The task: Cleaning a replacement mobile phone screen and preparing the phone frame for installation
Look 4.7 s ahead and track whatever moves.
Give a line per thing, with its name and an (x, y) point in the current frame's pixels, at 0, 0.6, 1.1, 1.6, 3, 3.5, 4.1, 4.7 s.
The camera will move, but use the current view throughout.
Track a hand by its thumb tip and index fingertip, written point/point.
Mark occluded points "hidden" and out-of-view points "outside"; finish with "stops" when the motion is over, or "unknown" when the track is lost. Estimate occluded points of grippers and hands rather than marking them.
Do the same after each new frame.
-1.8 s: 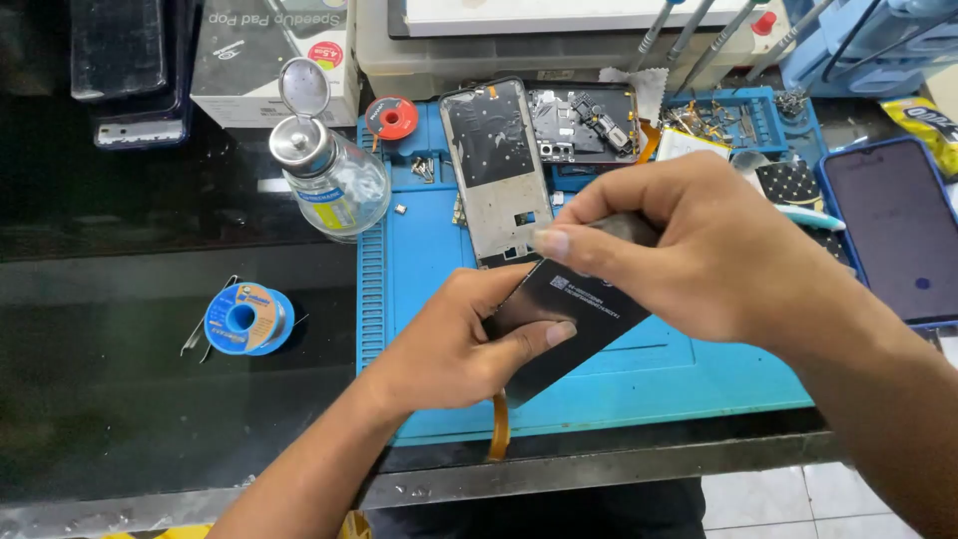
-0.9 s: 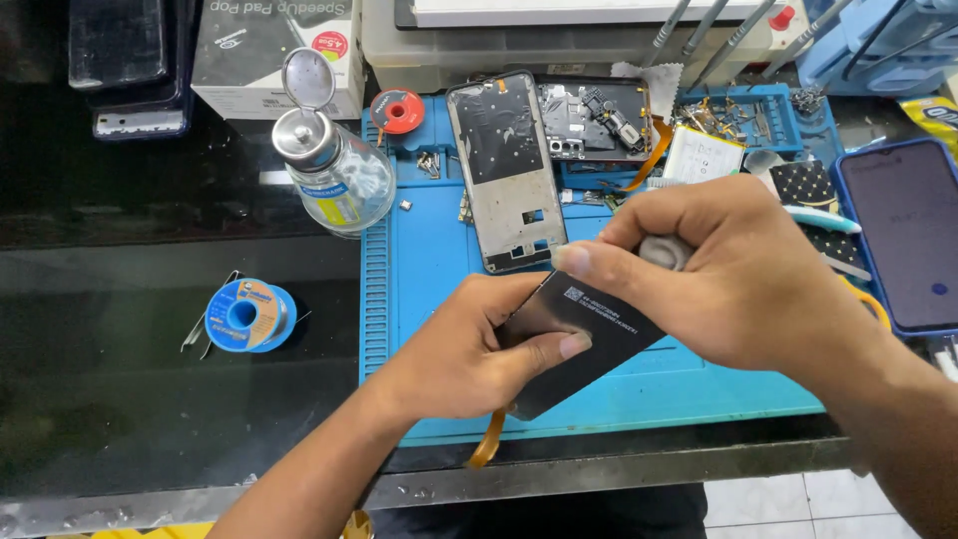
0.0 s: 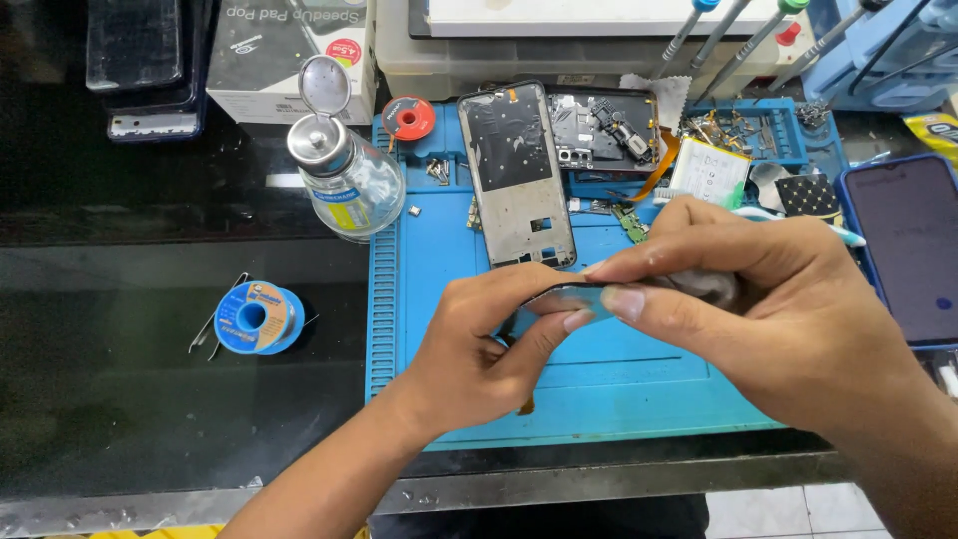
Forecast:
phone screen panel with orange flex cable: (576, 304) (578, 305) (581, 293) (574, 298) (557, 284) (557, 285) (550, 272) (558, 282)
crumpled white cleaning wipe: (700, 286) (692, 297) (734, 292) (719, 296) (782, 206) (693, 275) (709, 250) (760, 246)
left hand: (579, 316)/(589, 292) (572, 316)/(589, 283) (574, 310)/(588, 274) (574, 312)/(589, 274) (562, 286)/(567, 263) (564, 292)/(570, 275) (544, 285)/(550, 250) (552, 298)/(554, 277)
right hand: (619, 294)/(590, 272) (607, 304)/(585, 279) (642, 279)/(619, 242) (627, 277)/(614, 265) (775, 138)/(699, 81) (651, 233)/(637, 229) (665, 227)/(662, 235) (657, 235)/(658, 230)

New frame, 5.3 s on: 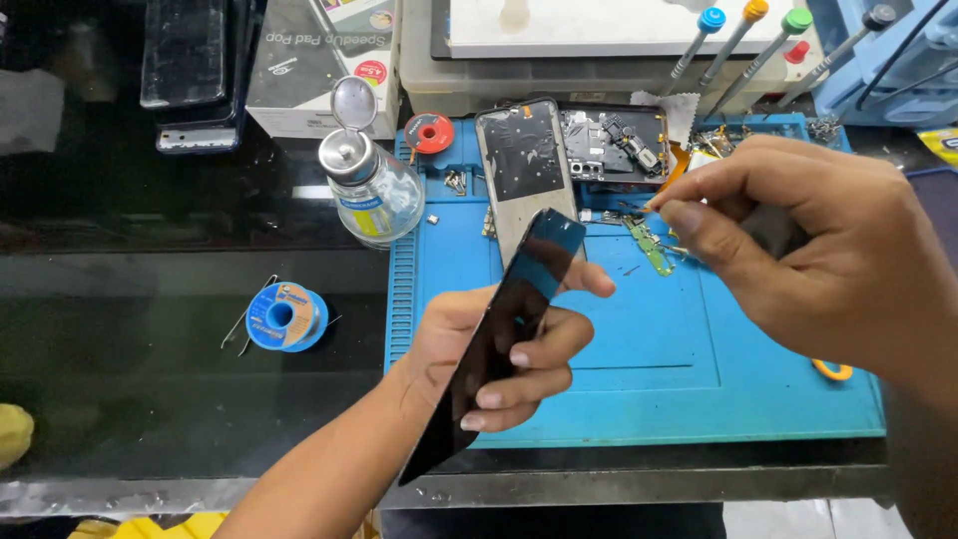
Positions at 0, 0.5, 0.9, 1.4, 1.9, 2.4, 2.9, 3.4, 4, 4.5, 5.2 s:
phone screen panel with orange flex cable: (497, 341) (487, 341) (373, 242) (433, 200) (514, 294) (449, 247) (479, 238) (534, 268) (539, 267) (544, 317) (518, 284)
crumpled white cleaning wipe: (766, 229) (715, 220) (672, 244) (689, 288) (697, 272) (598, 324) (634, 306) (677, 284) (616, 246) (558, 244) (556, 320)
left hand: (524, 300)/(606, 287) (510, 329)/(598, 327) (363, 200)/(425, 159) (387, 164)/(467, 133) (512, 268)/(573, 265) (441, 222)/(499, 199) (526, 289)/(489, 177) (577, 318)/(548, 212) (564, 302)/(540, 193) (498, 218)/(587, 239) (458, 194)/(548, 179)
right hand: (673, 209)/(671, 209) (614, 207)/(606, 202) (610, 253)/(610, 253) (639, 302)/(643, 304) (641, 236)/(635, 219) (595, 300)/(585, 290) (574, 297)/(584, 302) (662, 268)/(652, 226) (647, 250)/(621, 219) (572, 274)/(538, 252) (582, 356)/(570, 333)

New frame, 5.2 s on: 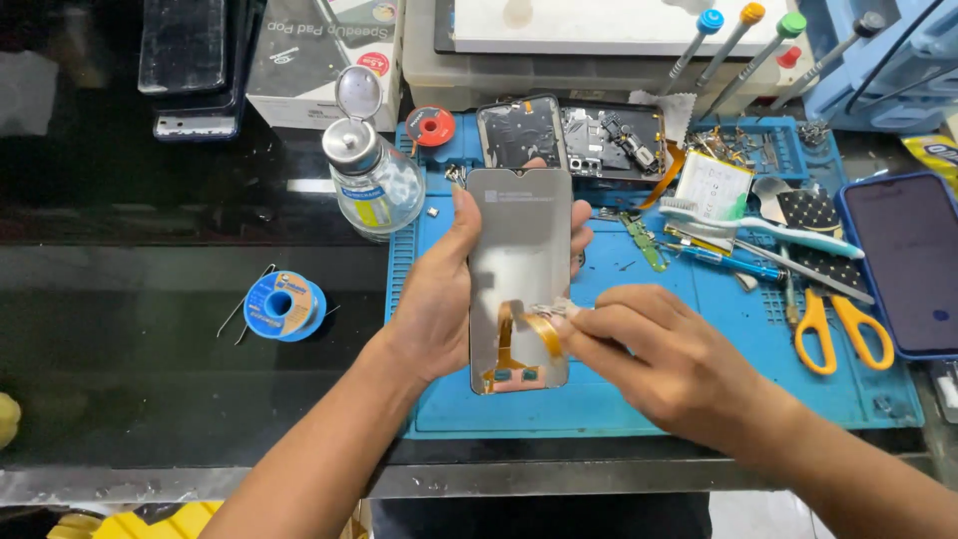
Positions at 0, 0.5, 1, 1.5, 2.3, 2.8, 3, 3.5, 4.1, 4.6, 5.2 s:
phone screen panel with orange flex cable: (519, 280) (522, 274) (520, 272) (527, 277) (531, 274) (532, 276) (509, 261) (497, 252) (503, 252) (502, 252) (532, 106)
crumpled white cleaning wipe: (557, 316) (566, 246) (564, 248) (572, 268) (610, 319) (610, 332) (606, 350) (605, 344) (605, 334) (609, 332) (671, 201)
left hand: (462, 189)/(551, 176) (457, 186)/(569, 188) (453, 191)/(564, 188) (460, 193)/(578, 199) (460, 224)/(544, 166) (449, 220)/(535, 163) (417, 209)/(507, 147) (404, 211)/(522, 159) (417, 203)/(524, 159) (413, 201)/(521, 157) (423, 24)/outside
right hand: (582, 351)/(570, 329) (589, 276)/(572, 245) (593, 281)/(569, 249) (604, 298)/(581, 268) (599, 271)/(578, 281) (591, 294)/(570, 283) (587, 308)/(570, 305) (582, 304)/(566, 303) (584, 288)/(567, 304) (575, 297)/(566, 304) (683, 181)/(653, 159)

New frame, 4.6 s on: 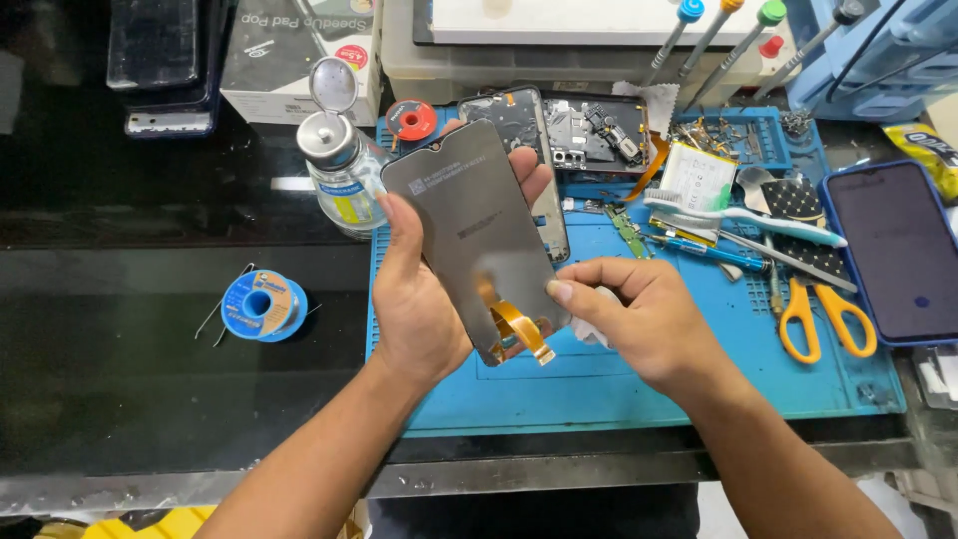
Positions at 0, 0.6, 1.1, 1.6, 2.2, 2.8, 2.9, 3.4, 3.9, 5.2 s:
phone screen panel with orange flex cable: (479, 243) (505, 93) (521, 97) (578, 293) (603, 229) stops
crumpled white cleaning wipe: (591, 322) (650, 190) (674, 182) (517, 161) (375, 71) (322, 113) (323, 111) (329, 96) (335, 78) (632, 228)
left hand: (386, 192)/(497, 146) (390, 8)/outside (424, 15)/outside (540, 100)/(637, 110) (559, 124)/(638, 170) (578, 160)/(594, 192) (584, 164)/(597, 194) (585, 156)/(597, 184) (589, 161)/(601, 186) (559, 71)/(682, 79)
right hand: (557, 288)/(548, 296) (661, 169)/(631, 148) (698, 182)/(673, 162) (456, 193)/(502, 168) (353, 97)/(363, 95) (352, 139)/(321, 147) (353, 125)/(324, 136) (347, 137)/(321, 144) (350, 65)/(318, 66) (689, 216)/(584, 242)

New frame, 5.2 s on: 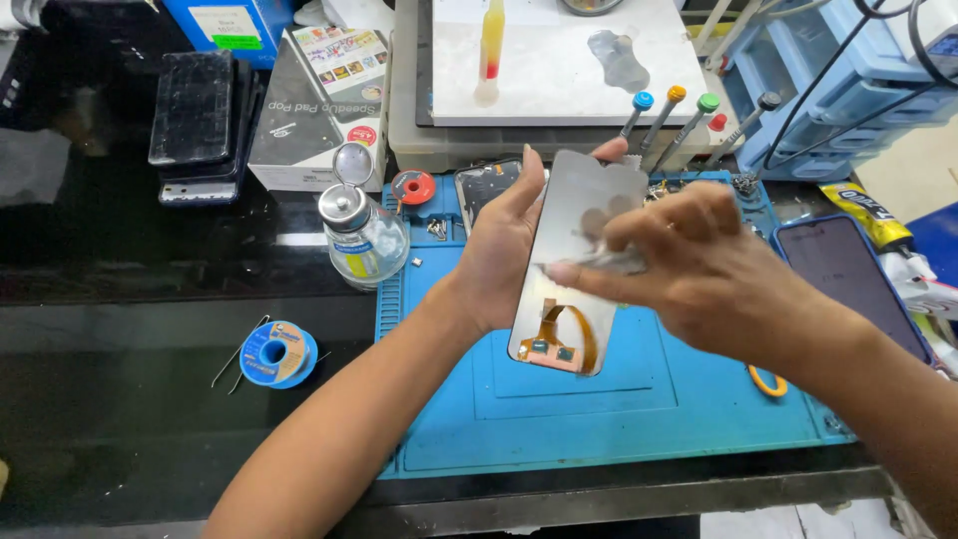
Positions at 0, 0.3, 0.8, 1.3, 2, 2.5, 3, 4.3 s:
phone screen panel with orange flex cable: (576, 262) (577, 251) (587, 272) (577, 263) (548, 226) (547, 226) (586, 282) (593, 286)
crumpled white cleaning wipe: (599, 264) (638, 307) (682, 213) (657, 234) (656, 291) (620, 318) (618, 322) (637, 363)
left hand: (531, 141)/(627, 146) (544, 148)/(616, 138) (566, 162)/(639, 161) (550, 155)/(626, 152) (488, 137)/(543, 116) (486, 137)/(542, 110) (552, 172)/(615, 181) (585, 168)/(656, 174)
right hand: (646, 253)/(559, 275) (655, 309)/(594, 313) (727, 217)/(638, 216) (691, 237)/(622, 231) (684, 328)/(671, 260) (650, 336)/(583, 304) (660, 323)/(584, 313) (672, 369)/(612, 371)

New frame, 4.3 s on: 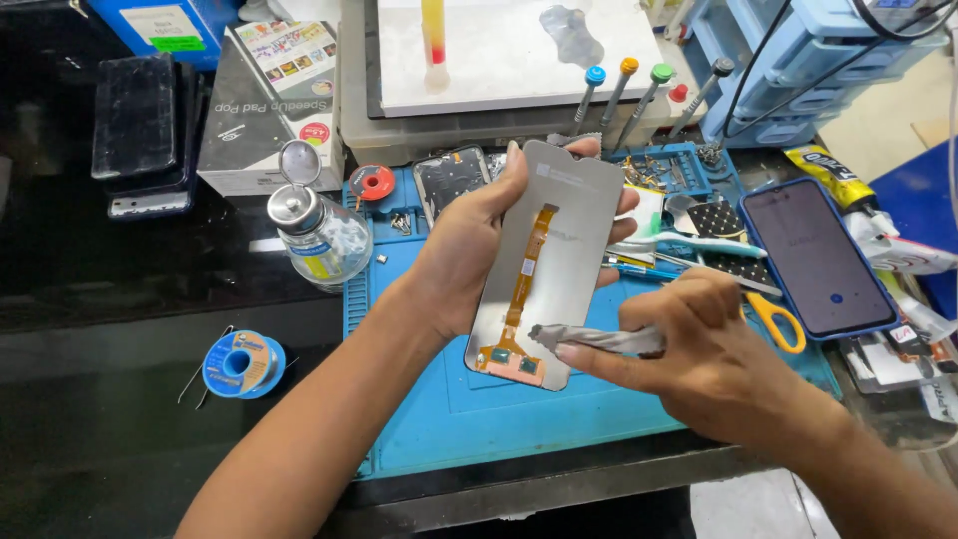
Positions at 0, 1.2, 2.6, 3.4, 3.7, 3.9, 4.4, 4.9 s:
phone screen panel with orange flex cable: (545, 265) (550, 272) (589, 276) (602, 280) (597, 277) (595, 278) (541, 234) (474, 175)
crumpled white cleaning wipe: (596, 340) (637, 172) (674, 188) (679, 181) (743, 177) (671, 200) (727, 159) (673, 188)
left hand: (525, 145)/(598, 145) (528, 145)/(604, 146) (573, 184)/(640, 150) (586, 206)/(644, 162) (563, 178)/(631, 143) (574, 187)/(632, 145) (488, 129)/(561, 108) (382, 84)/(439, 21)
right hand: (632, 342)/(571, 350) (682, 211)/(659, 167) (669, 184)/(651, 217) (697, 174)/(663, 225) (773, 140)/(705, 149) (669, 196)/(656, 241) (725, 168)/(721, 139) (670, 181)/(674, 166)

